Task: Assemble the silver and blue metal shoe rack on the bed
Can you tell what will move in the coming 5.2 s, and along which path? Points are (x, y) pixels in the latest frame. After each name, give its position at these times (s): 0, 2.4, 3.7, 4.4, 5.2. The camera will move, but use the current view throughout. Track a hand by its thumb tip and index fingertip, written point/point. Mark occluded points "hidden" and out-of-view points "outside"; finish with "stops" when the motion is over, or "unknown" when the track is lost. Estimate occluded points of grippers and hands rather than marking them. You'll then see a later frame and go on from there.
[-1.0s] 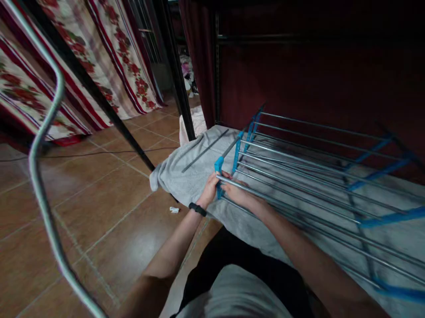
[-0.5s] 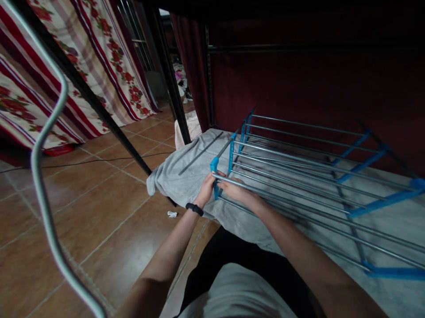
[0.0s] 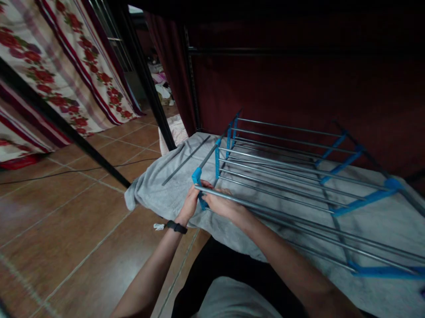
silver and blue metal shoe rack: (282, 185) (273, 164) (271, 160) (270, 159) (268, 158)
left hand: (201, 185)/(209, 185) (224, 156)/(222, 153) (229, 154)/(230, 155) stops
right hand: (204, 197)/(205, 197) (273, 169)/(266, 163) (260, 161)/(257, 161) (260, 160)/(257, 161) (265, 160)/(267, 162)

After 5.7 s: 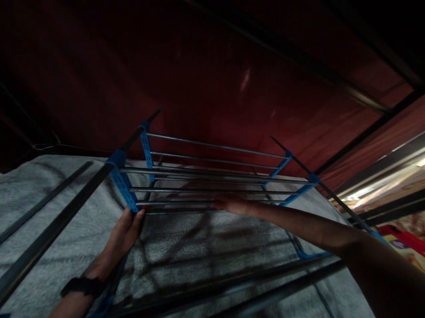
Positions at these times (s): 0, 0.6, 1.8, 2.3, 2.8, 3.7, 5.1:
silver and blue metal shoe rack: (216, 201) (217, 199) (216, 200) (217, 199) (223, 209) (219, 203) (240, 279)
left hand: (144, 210)/(144, 207) (144, 210)/(144, 206) (143, 210)/(143, 208) (143, 211)/(141, 212) (143, 211)/(148, 209) (144, 211)/(146, 207) (109, 232)/(112, 225)
right hand: (213, 204)/(218, 210) (208, 205)/(214, 206) (209, 205)/(214, 205) (210, 205)/(215, 204) (204, 207)/(204, 206) (204, 206)/(206, 207) (280, 312)/(254, 273)

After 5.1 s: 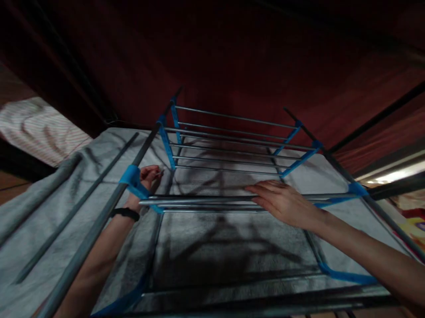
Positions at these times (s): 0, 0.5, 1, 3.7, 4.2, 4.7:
silver and blue metal shoe rack: (234, 190) (234, 193) (245, 200) (242, 202) (242, 203) (246, 202)
left hand: (157, 171)/(157, 169) (96, 204)/(108, 192) (127, 174)/(144, 170) unknown
right hand: (253, 201)/(243, 191) (243, 195)/(240, 191) (239, 193)/(242, 192) (241, 205)/(242, 203) (243, 203)/(244, 202) (244, 194)/(246, 193)

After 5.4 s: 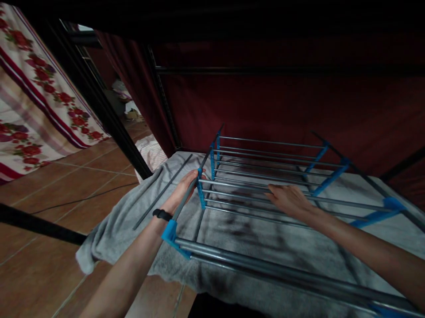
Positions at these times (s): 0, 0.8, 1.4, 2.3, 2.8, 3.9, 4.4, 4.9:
silver and blue metal shoe rack: (266, 199) (266, 196) (266, 196) (266, 196) (266, 198) (271, 201) (275, 202) (275, 203)
right hand: (268, 193)/(272, 196) (269, 193)/(271, 193) (268, 192)/(272, 195) (265, 192)/(272, 197) (263, 193)/(272, 199) (394, 205)/(383, 209) unknown

